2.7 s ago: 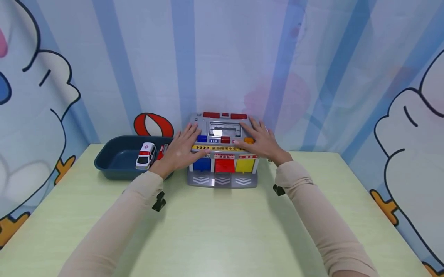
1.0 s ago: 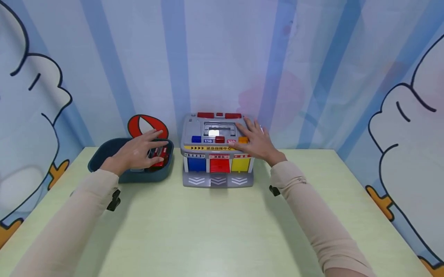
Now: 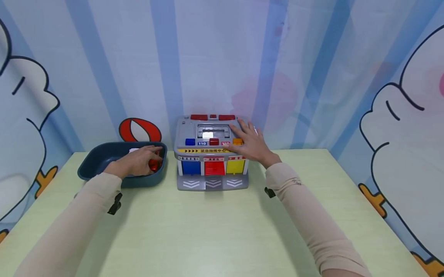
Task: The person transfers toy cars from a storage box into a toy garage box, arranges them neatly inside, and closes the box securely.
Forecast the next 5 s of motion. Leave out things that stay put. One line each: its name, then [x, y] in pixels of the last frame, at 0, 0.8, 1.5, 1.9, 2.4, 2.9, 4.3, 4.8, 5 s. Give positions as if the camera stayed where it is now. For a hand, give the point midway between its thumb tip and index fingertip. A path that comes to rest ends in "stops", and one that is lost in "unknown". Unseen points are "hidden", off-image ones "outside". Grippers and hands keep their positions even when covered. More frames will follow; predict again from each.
red toy fire truck: [154, 162] [155, 163] [155, 163] [156, 163] [156, 163] [153, 161] [151, 158] [159, 167] [165, 172]
left hand: [163, 165] [163, 165] [164, 166] [163, 165] [163, 166] [162, 166] [162, 164] [169, 173] [175, 178]

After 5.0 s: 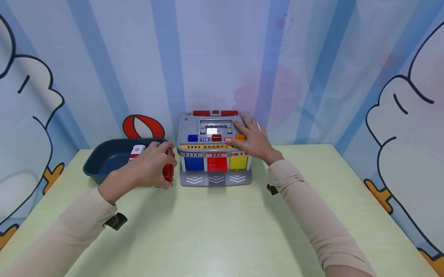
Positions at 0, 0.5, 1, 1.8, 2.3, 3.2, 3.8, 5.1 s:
red toy fire truck: [168, 168] [180, 181] [196, 191] [210, 194] [219, 193] [221, 191] [221, 188] [219, 182]
left hand: [178, 174] [189, 187] [203, 194] [215, 196] [223, 194] [226, 191] [224, 189] [222, 186]

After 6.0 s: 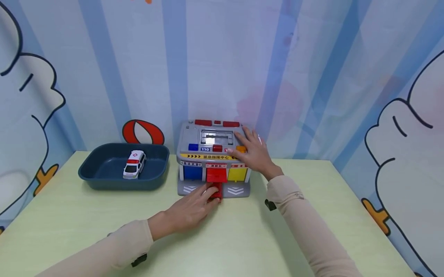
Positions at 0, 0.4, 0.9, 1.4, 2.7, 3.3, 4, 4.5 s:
left hand: [216, 200] [212, 200] [214, 205] [216, 204] [213, 199] [214, 199] [215, 198] [228, 209]

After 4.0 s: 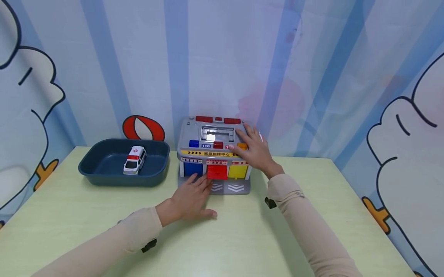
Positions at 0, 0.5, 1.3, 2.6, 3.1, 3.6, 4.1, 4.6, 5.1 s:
left hand: [216, 195] [228, 207] [228, 199] unknown

